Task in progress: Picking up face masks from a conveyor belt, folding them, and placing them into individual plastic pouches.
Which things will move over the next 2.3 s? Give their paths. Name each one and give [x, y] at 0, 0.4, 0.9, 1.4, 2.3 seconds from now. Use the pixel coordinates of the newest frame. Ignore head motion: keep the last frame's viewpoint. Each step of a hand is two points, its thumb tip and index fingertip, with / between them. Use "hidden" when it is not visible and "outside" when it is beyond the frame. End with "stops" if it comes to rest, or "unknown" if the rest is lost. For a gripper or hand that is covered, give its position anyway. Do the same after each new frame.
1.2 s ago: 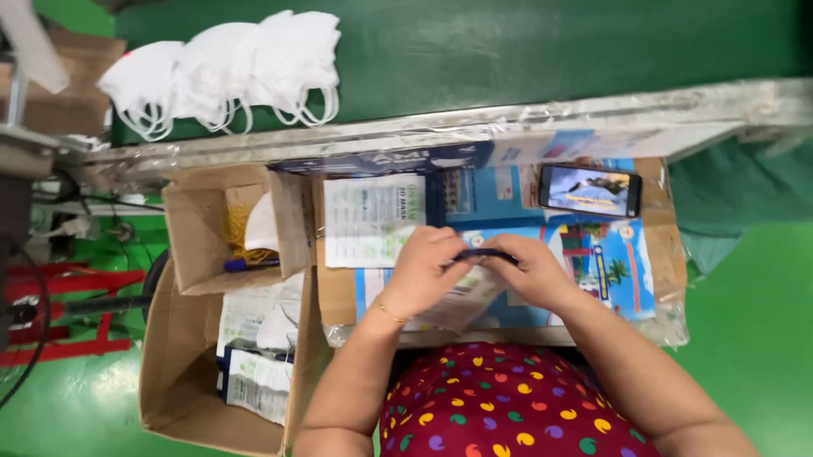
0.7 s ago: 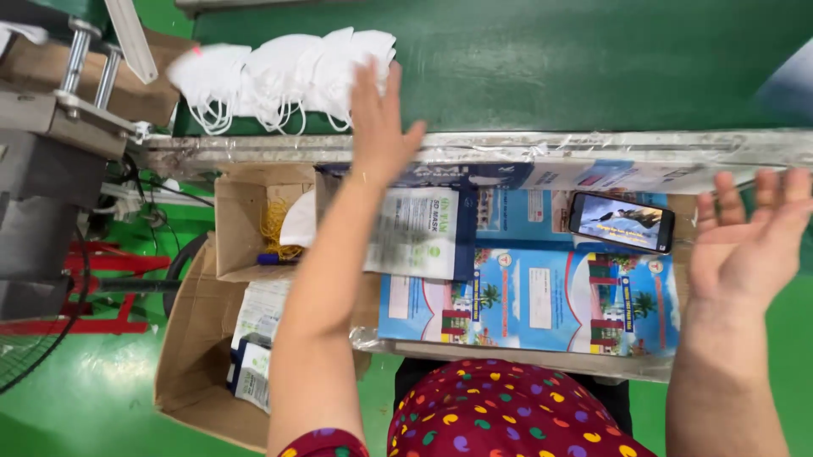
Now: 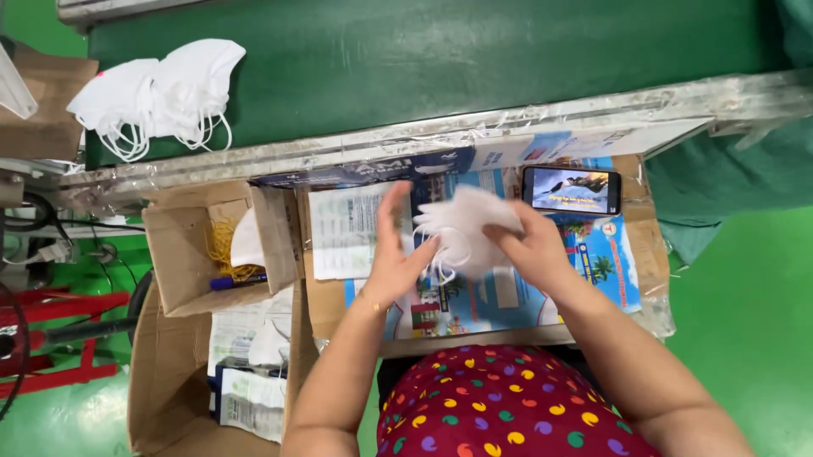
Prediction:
stack of white face masks: [470, 230] [476, 246] [479, 254] [540, 234] [500, 238]
empty white and navy plastic pouch: [362, 230] [362, 230] [362, 230] [362, 230] [441, 227]
left hand: [439, 244]/[413, 196] [455, 250]/[466, 225] [456, 266]/[472, 223] [421, 236]/[414, 223] [464, 262]/[456, 262]
right hand: [489, 243]/[489, 211] [469, 269]/[477, 222] [472, 262]/[466, 238] [545, 230]/[541, 224] [483, 240]/[488, 227]

